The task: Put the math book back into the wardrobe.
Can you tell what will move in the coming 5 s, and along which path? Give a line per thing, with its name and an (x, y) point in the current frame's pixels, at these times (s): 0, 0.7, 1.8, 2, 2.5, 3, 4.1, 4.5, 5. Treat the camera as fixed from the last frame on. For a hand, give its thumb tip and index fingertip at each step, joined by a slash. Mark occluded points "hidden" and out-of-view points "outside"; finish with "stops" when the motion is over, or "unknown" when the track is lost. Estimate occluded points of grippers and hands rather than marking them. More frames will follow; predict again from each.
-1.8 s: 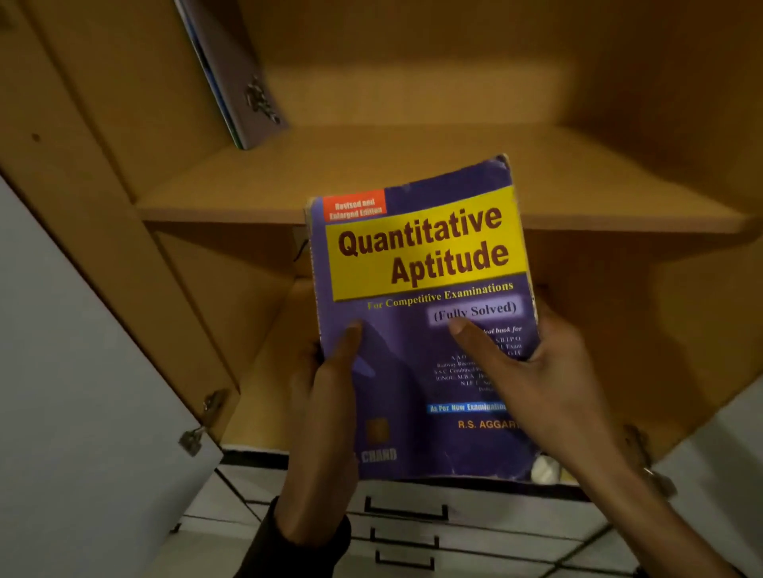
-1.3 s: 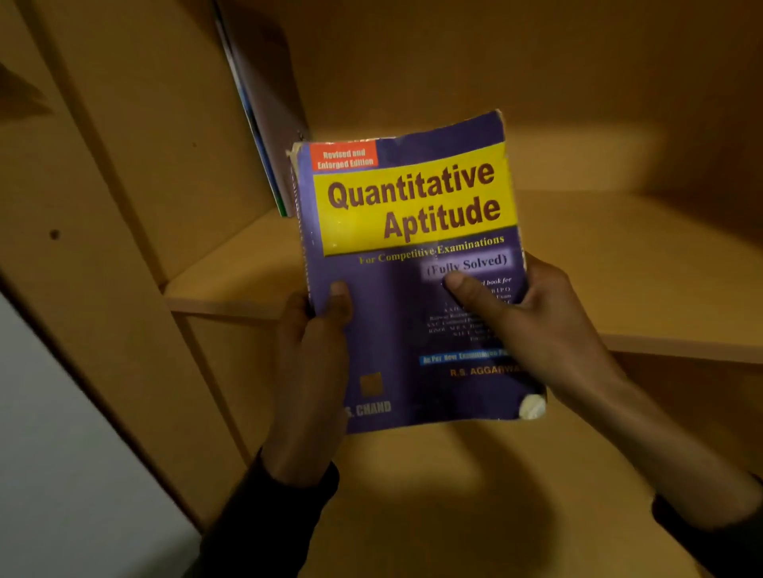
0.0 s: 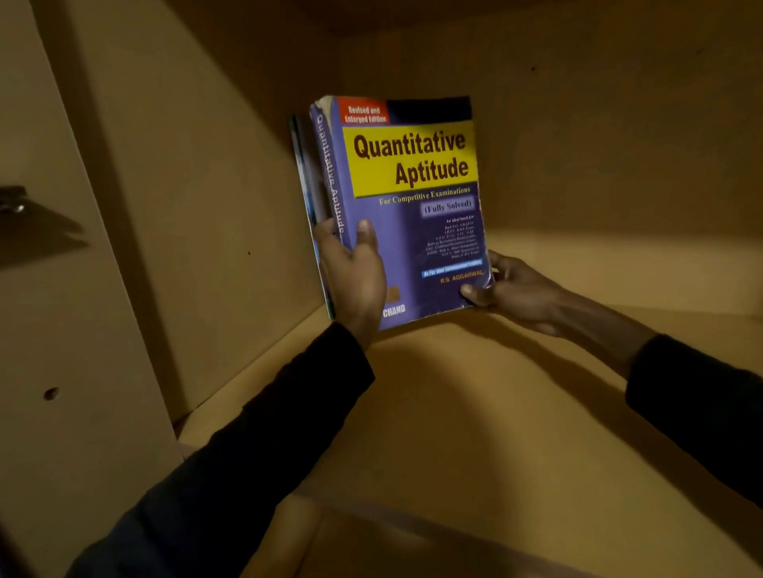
purple and yellow Quantitative Aptitude book: (408, 212) (378, 240) (367, 247) (365, 248) (377, 235) (367, 239) (362, 238) (358, 233) (355, 238)
left hand: (359, 225)/(345, 227) (356, 248)/(339, 245) (370, 285)/(334, 243) (373, 288)/(336, 248) (372, 283)/(354, 251) (371, 279)/(340, 255) (376, 260)/(356, 270) (392, 274)/(379, 283) (429, 299)/(422, 291)
right hand: (461, 293)/(451, 263) (425, 294)/(419, 270) (411, 282)/(405, 274) (407, 282)/(408, 277) (414, 278)/(406, 275) (402, 276)/(400, 273) (406, 277)/(408, 272) (419, 283)/(418, 281) (452, 303)/(456, 295)

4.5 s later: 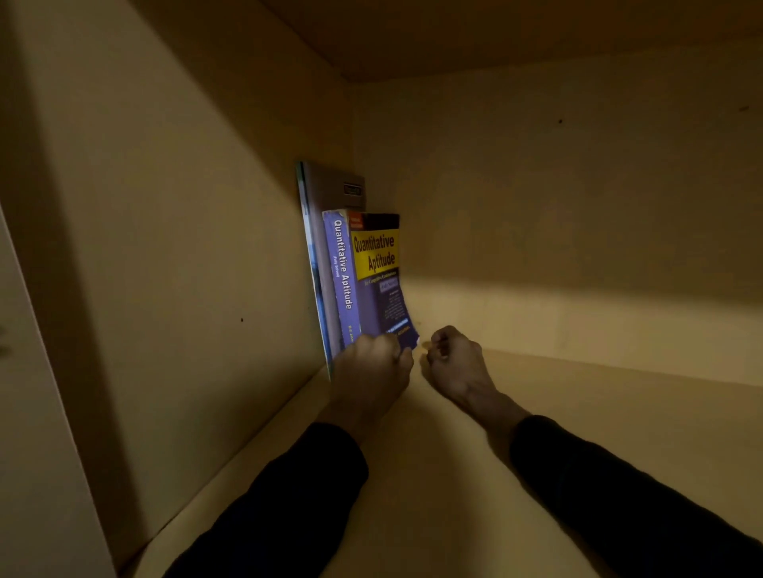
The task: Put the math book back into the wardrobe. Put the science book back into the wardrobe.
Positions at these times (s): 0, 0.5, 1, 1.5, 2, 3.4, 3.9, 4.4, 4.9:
left hand: (408, 341)/(391, 348) (451, 372)/(441, 360) (473, 406)/(459, 378) (602, 496)/(583, 430) outside/(746, 560) unknown
right hand: (434, 345)/(433, 342) (476, 375)/(479, 363) (519, 396)/(524, 370) (663, 494)/(656, 448) outside unknown

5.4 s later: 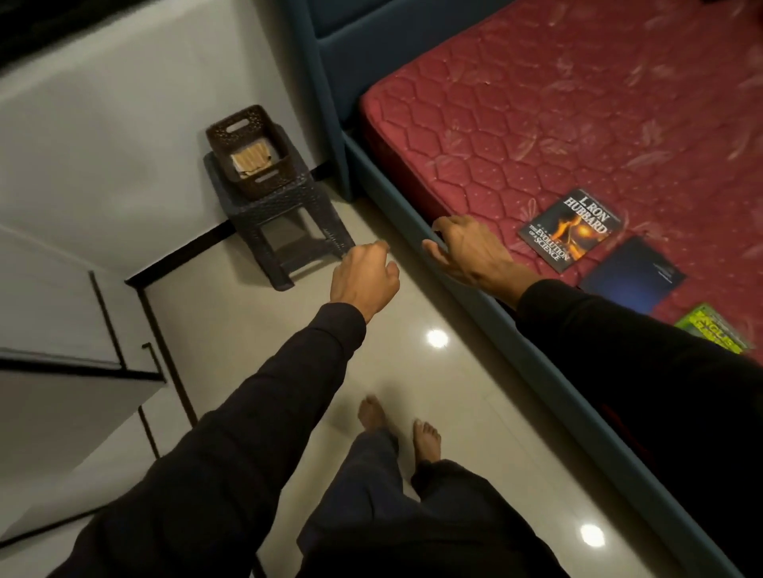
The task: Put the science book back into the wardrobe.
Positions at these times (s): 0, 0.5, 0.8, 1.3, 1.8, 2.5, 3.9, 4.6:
black L. Ron Hubbard science book: (571, 229) (571, 229) (571, 229) (571, 229) (571, 229) (569, 230) (546, 225) (512, 146)
left hand: (389, 259)/(383, 245) (463, 223)/(460, 219) (505, 235)/(499, 232) (547, 238)/(546, 235) (549, 234)/(548, 230) (554, 225)/(545, 220) (525, 221)/(520, 215) (481, 134)/(478, 134)
right hand: (425, 240)/(440, 230) (492, 210)/(509, 205) (536, 225)/(550, 226) (576, 238)/(585, 245) (567, 237)/(575, 241) (566, 233)/(594, 245) (562, 224)/(562, 231) (533, 137)/(535, 137)

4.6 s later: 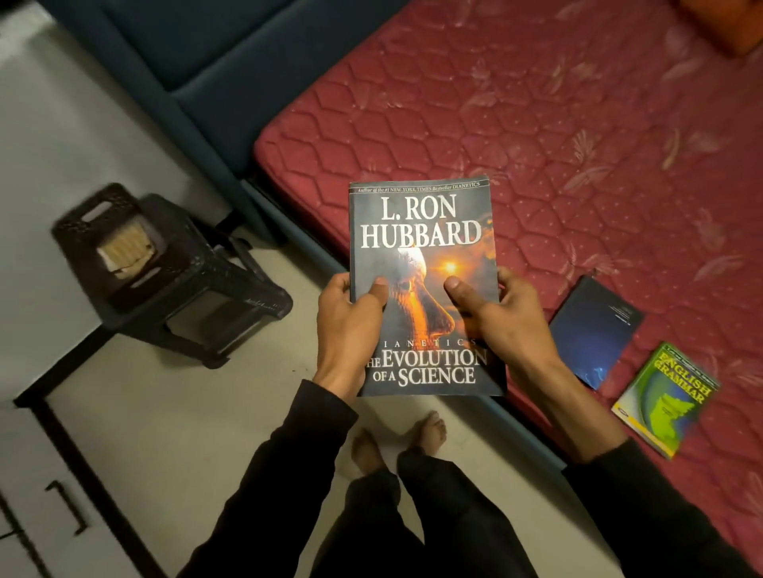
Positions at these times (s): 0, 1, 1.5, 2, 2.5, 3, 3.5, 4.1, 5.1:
black L. Ron Hubbard science book: (426, 287) (229, 400) (138, 562) outside hidden hidden hidden hidden hidden
left hand: (381, 277)/(377, 276) (166, 410)/(159, 405) outside outside unknown
right hand: (450, 277)/(453, 273) (256, 371)/(261, 365) (154, 529)/(155, 490) outside unknown

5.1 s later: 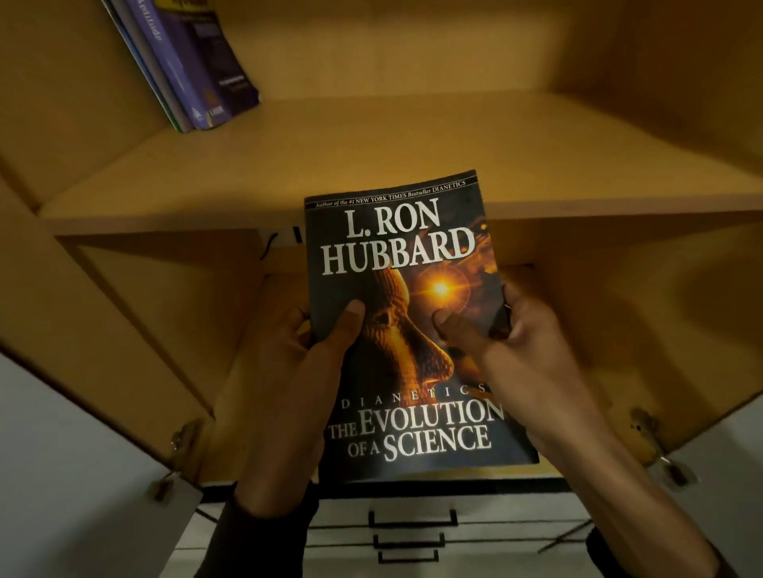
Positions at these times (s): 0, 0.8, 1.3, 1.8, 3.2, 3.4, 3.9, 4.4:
black L. Ron Hubbard science book: (414, 328) (267, 112) (224, 17) (240, 19) (204, 17) (204, 19) (202, 25) (203, 25)
left hand: (361, 306)/(354, 294) (209, 81)/(213, 78) outside (212, 9)/(201, 5) (202, 29)/(179, 18) (200, 29)/(179, 15) (205, 41)/(184, 24) (201, 42)/(181, 33)
right hand: (436, 312)/(443, 282) (297, 97)/(299, 78) (262, 40)/(276, 56) (283, 63)/(299, 64) (190, 105)/(215, 31) (193, 109)/(215, 36) (208, 117)/(215, 40) (207, 115)/(213, 49)

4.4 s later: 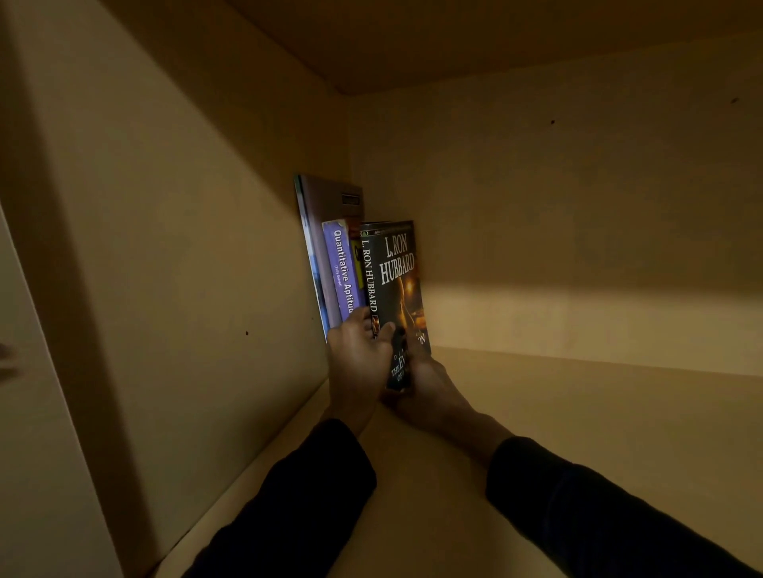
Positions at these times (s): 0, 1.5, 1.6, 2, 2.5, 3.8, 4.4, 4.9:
left hand: (389, 320)/(372, 307) (381, 326)/(362, 313) (381, 326)/(362, 312) (380, 328)/(363, 312) (378, 334)/(359, 308) (384, 334)/(379, 328) (420, 352)/(414, 353) (536, 416)/(513, 418)
right hand: (375, 388)/(397, 320) (375, 389)/(394, 321) (376, 389)/(394, 320) (374, 387)/(390, 323) (371, 383)/(387, 325) (391, 375)/(397, 367) (442, 387)/(450, 372) (571, 450)/(563, 418)

